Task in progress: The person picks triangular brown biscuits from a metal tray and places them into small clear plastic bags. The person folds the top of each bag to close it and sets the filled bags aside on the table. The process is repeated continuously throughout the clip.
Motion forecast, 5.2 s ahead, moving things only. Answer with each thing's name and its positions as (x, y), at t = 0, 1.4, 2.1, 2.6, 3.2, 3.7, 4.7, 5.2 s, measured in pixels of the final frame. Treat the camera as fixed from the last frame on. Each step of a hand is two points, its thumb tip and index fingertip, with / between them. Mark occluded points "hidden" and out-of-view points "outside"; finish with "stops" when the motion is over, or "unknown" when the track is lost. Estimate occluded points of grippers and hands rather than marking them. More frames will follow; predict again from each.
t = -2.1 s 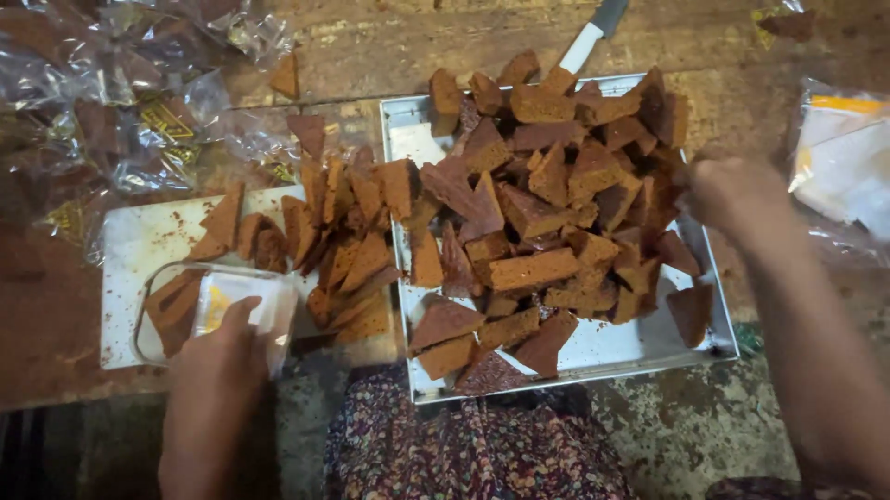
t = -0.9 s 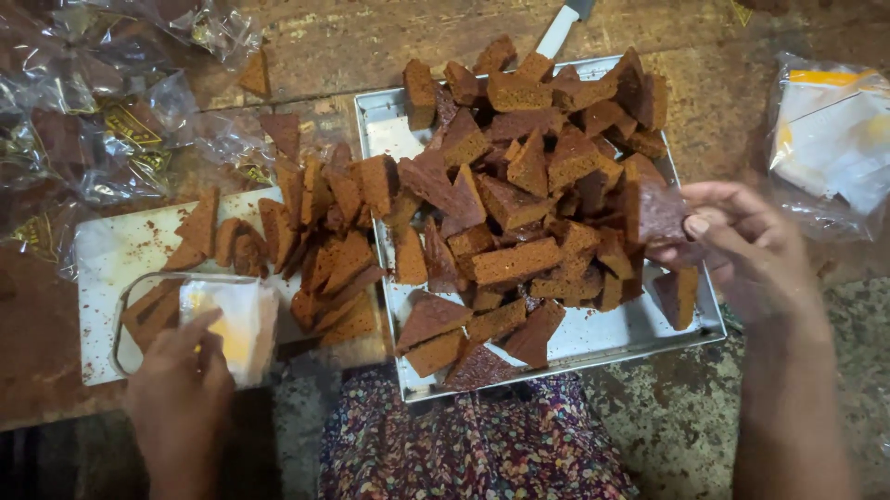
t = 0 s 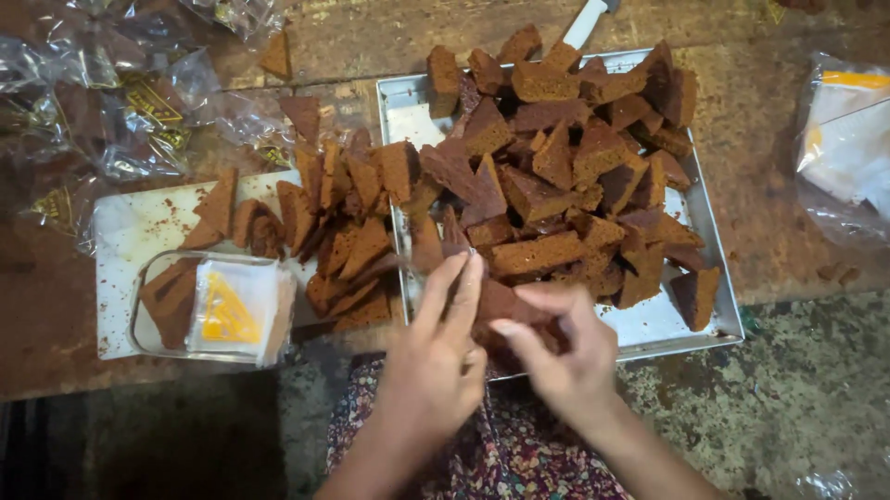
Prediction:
triangular brown biscuit: (686, 256) (693, 234) (629, 344) (558, 313) (613, 316) (545, 333) (507, 309) (460, 259)
small clear plastic bag: (234, 306) (234, 306) (234, 306) (234, 306) (243, 302) (234, 306) (421, 264) (444, 238)
left hand: (471, 347)/(479, 255) (240, 333)/(244, 292) (225, 334)/(236, 296) (244, 315)/(250, 291) (233, 315)/(224, 311) (209, 344)/(213, 310) (469, 329)/(468, 259) (494, 308)/(516, 272)
right hand: (509, 322)/(522, 296) (701, 247)/(699, 217) (651, 364)/(641, 326) (561, 347)/(562, 319) (590, 336)/(607, 294) (547, 347)/(563, 307) (511, 328)/(526, 299) (501, 341)/(482, 316)

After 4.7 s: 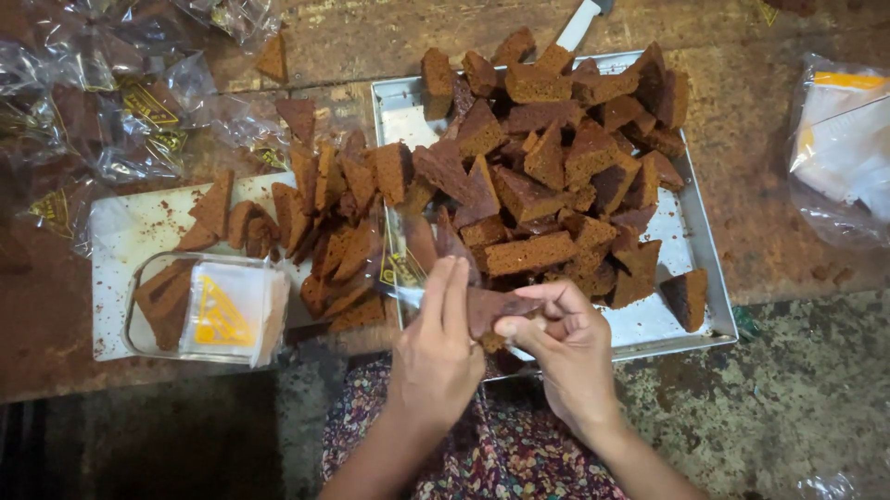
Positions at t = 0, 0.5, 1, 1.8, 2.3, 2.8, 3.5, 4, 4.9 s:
triangular brown biscuit: (498, 308) (451, 259) hidden hidden hidden hidden hidden hidden hidden
small clear plastic bag: (412, 264) (433, 237) hidden hidden hidden hidden hidden hidden hidden
triangular brown biscuit: (542, 330) (542, 330) (542, 330) (539, 301) (519, 319) (474, 276) (560, 408) hidden hidden
small clear plastic bag: (229, 306) (229, 306) (240, 301) (236, 297) (378, 251) (435, 275) (559, 399) hidden hidden
triangular brown biscuit: hidden hidden hidden hidden hidden hidden (551, 320) (546, 315) (572, 323)
small clear plastic bag: hidden hidden hidden hidden (222, 309) (222, 309) (254, 296) (241, 299) (238, 304)
left hand: (461, 329)/(459, 259) (484, 308)/(505, 271) (244, 289)/(217, 252) (251, 286)/(229, 303) (421, 288)/(423, 301) (478, 332)/(497, 284) (291, 298)/(283, 255) (217, 289)/(208, 304) (210, 321)/(216, 293)
right hand: (502, 328)/(517, 299) (493, 341)/(474, 316) (783, 123)/(795, 71) (563, 296)/(542, 288) (543, 356)/(519, 298) (502, 320)/(515, 302) (625, 387)/(575, 387) (584, 332)/(547, 316) (613, 175)/(619, 177)

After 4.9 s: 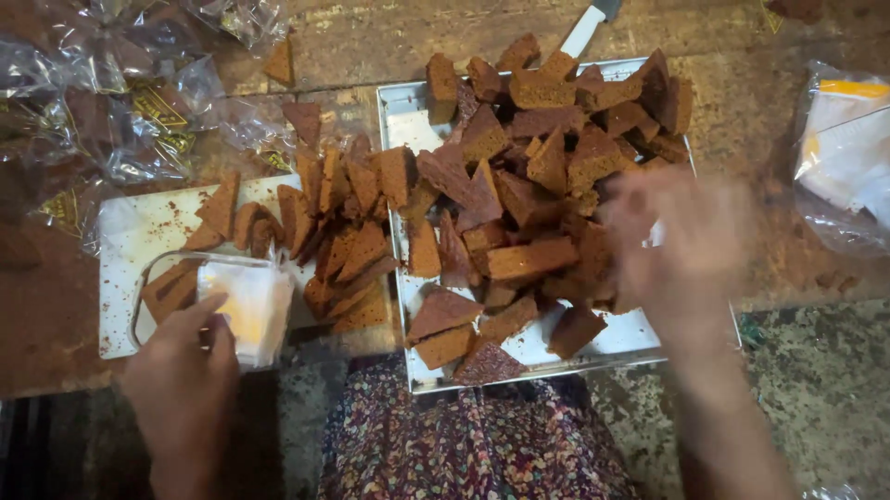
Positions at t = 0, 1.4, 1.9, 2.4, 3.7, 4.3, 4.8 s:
triangular brown biscuit: (667, 177) (667, 177) (681, 213) (696, 193) hidden hidden hidden
small clear plastic bag: (243, 306) (504, 405) (447, 297) (445, 304) hidden hidden hidden
triangular brown biscuit: hidden hidden hidden (677, 239) (677, 239) (681, 217) (543, 292)
small clear plastic bag: hidden (238, 301) (238, 301) (238, 301) (248, 301) (236, 307) (421, 271)
left hand: (216, 323)/(222, 295) (697, 476)/(666, 417) (454, 332)/(445, 340) (436, 327)/(443, 308) (273, 320)/(244, 274) (224, 338)/(229, 309) (422, 289)/(445, 260)
right hand: (619, 184)/(625, 185) (534, 424)/(525, 434) (680, 224)/(661, 185) (680, 217)/(692, 177) (757, 130)/(767, 90) (690, 237)/(704, 210) (573, 315)/(572, 273)

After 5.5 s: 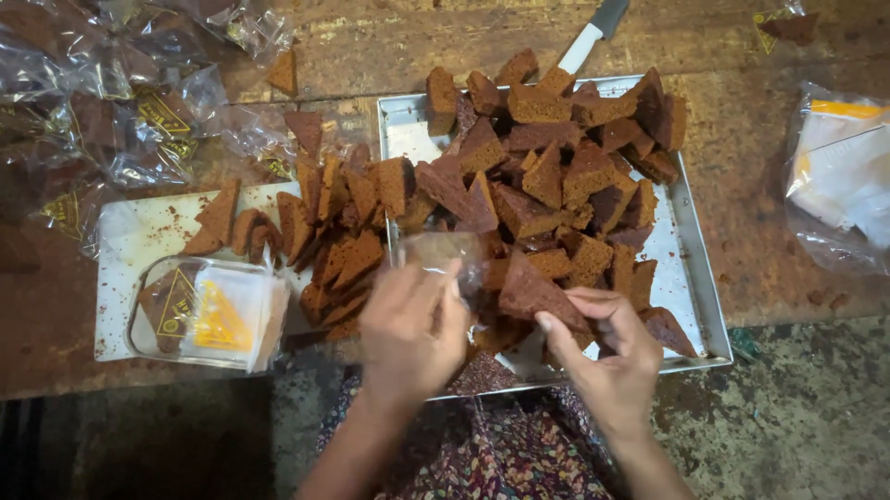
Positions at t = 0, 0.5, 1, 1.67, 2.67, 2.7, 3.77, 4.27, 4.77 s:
triangular brown biscuit: (535, 294) (535, 306) (524, 319) (762, 119) hidden hidden hidden hidden hidden
small clear plastic bag: (438, 264) (479, 246) (462, 273) (712, 92) hidden hidden hidden hidden hidden
triangular brown biscuit: hidden hidden hidden hidden (541, 241) (528, 241) (382, 274) (371, 271) (425, 259)
small clear plastic bag: (229, 308) (229, 308) (229, 308) (242, 293) (224, 280) (224, 283) (242, 289) (267, 263) (287, 223)
left hand: (452, 288)/(457, 264) (489, 339)/(511, 276) (472, 320)/(501, 272) (275, 295)/(240, 247) (236, 302)/(250, 276) (241, 313)/(256, 270) (234, 290)/(228, 267) (272, 271)/(265, 251) (337, 275)/(328, 227)
right hand: (545, 324)/(570, 306) (524, 322)/(550, 304) (531, 338)/(555, 317) (656, 169)/(648, 181) (553, 253)/(544, 230) (540, 258)/(530, 228) (388, 270)/(391, 266) (401, 261)/(403, 263) (431, 265)/(424, 241)

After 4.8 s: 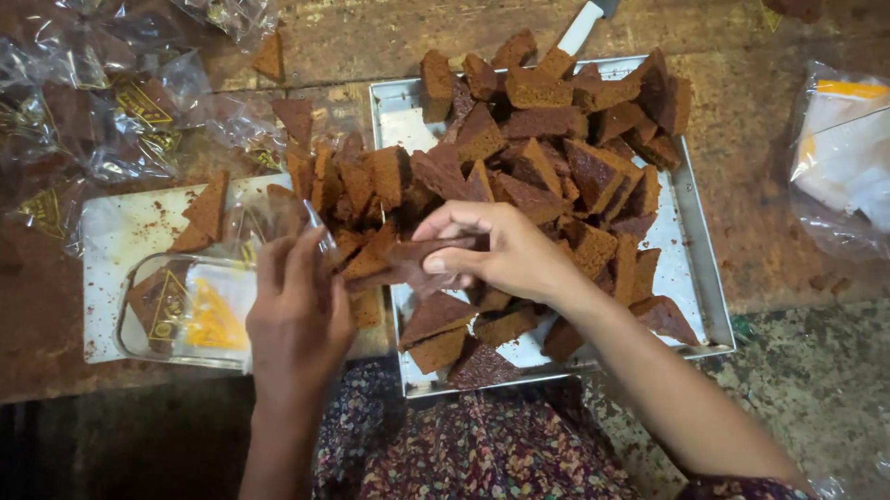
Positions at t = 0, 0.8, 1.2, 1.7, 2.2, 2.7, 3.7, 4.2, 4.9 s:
triangular brown biscuit: (421, 261) hidden hidden hidden hidden (372, 278) stops
triangular brown biscuit: hidden (370, 284) (378, 279) (437, 293) (474, 297) (411, 246) hidden hidden hidden
small clear plastic bag: (275, 229) (280, 248) (285, 254) (347, 254) (380, 282) (391, 231) hidden hidden hidden
triangular brown biscuit: (608, 93) (608, 93) (608, 93) (608, 93) (608, 93) (608, 93) (606, 94) (624, 177) (485, 245)
small clear plastic bag: hidden hidden hidden (225, 315) (225, 315) (225, 315) (223, 306) (214, 304) (444, 228)
left hand: (331, 279)/(319, 230) (311, 285)/(304, 241) (336, 294)/(337, 252) (415, 322)/(418, 247) (442, 320)/(437, 255) (447, 318)/(475, 253) (223, 315)/(205, 328) (220, 346)/(224, 311) (517, 315)/(525, 284)
right hand: (428, 266)/(420, 242) (411, 296)/(400, 270) (414, 295)/(409, 281) (450, 285)/(437, 275) (460, 316)/(476, 283) (468, 317)/(453, 294) (603, 130)/(601, 117) (648, 190)/(649, 159) (506, 274)/(529, 241)

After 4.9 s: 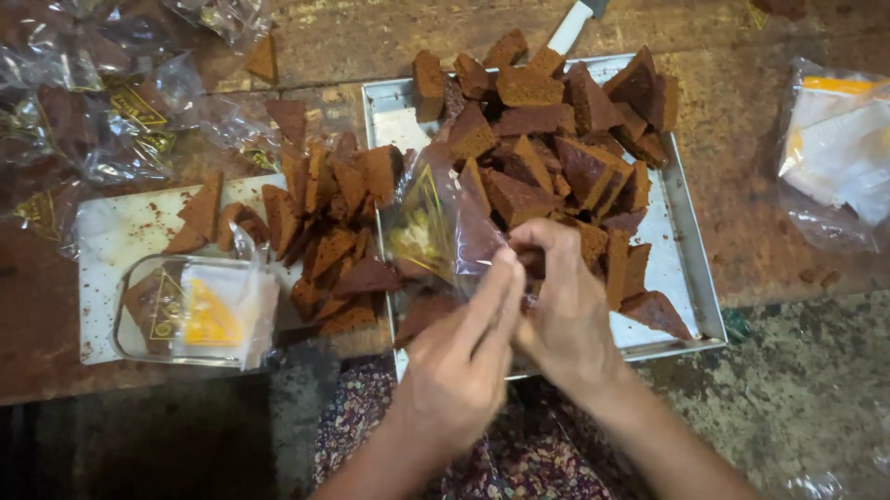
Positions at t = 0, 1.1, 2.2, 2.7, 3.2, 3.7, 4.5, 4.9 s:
triangular brown biscuit: hidden (594, 121) (509, 309) (495, 369) hidden hidden hidden hidden
small clear plastic bag: (218, 308) (243, 287) (443, 257) (496, 368) hidden hidden hidden hidden
triangular brown biscuit: (435, 177) (435, 177) (435, 177) (435, 177) (426, 176) (519, 215) (457, 221) (609, 318)
small clear plastic bag: hidden hidden (209, 314) (209, 314) (244, 297) (225, 291) (431, 203) (613, 297)
left hand: (509, 310)/(517, 279) (227, 254)/(211, 237) (466, 329)/(496, 273) (438, 358)/(449, 318) (228, 294)/(216, 295) (242, 288)/(232, 291) (467, 309)/(494, 249) (568, 370)/(592, 326)
right hand: (498, 269)/(521, 237) (586, 134)/(609, 119) (504, 324)/(522, 309) (548, 387)/(529, 389) (421, 209)/(440, 154) (526, 234)/(520, 177) (506, 303)/(501, 284) (488, 350)/(503, 326)

